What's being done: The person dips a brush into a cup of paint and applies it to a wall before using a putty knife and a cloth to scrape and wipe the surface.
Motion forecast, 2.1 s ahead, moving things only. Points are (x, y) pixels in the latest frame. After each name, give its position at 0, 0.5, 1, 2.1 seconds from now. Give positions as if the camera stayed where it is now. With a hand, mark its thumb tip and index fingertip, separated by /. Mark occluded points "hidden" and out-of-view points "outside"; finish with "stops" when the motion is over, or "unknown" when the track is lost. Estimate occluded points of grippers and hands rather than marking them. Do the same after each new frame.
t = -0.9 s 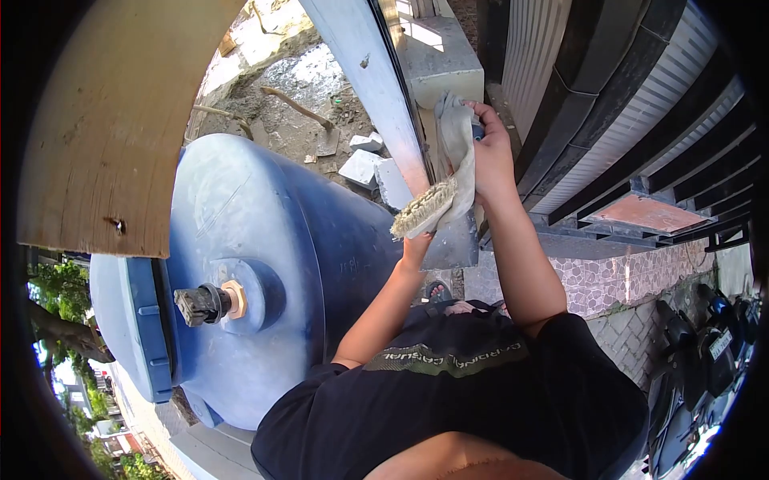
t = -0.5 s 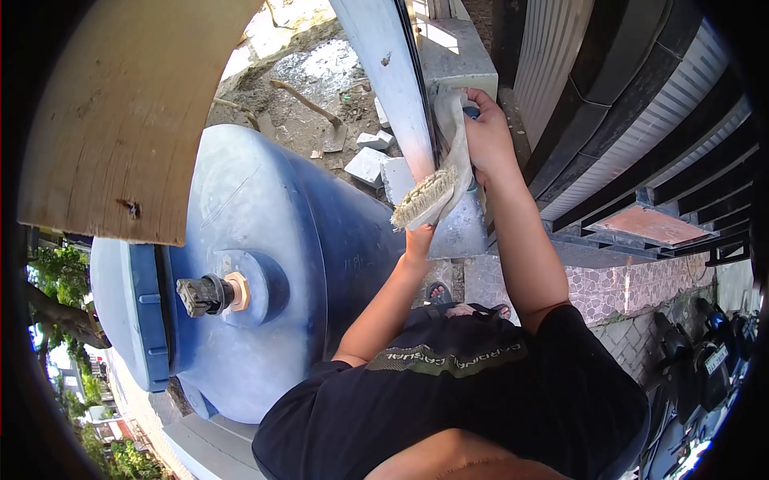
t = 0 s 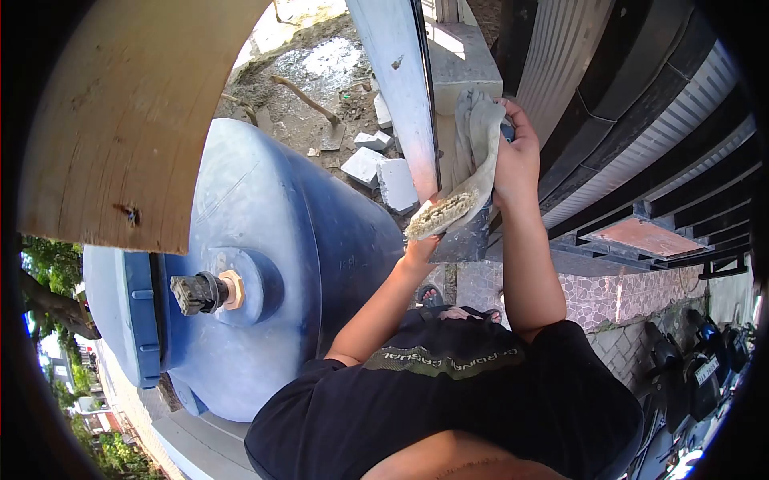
paint-caked white brush: (441, 216) (426, 199) (444, 199) (429, 251)
grey cloth: (479, 142) (456, 137) (485, 141) (544, 244)
wide putty knife with dark handle: (484, 214) (471, 200) (486, 206) (532, 309)
left hand: (457, 224)/(455, 201) (459, 227)/(455, 202) (468, 224)/(465, 201) (487, 292)/(481, 230)
right hand: (482, 119)/(488, 103) (461, 104)/(465, 93) (493, 113)/(501, 101) (581, 241)/(576, 205)

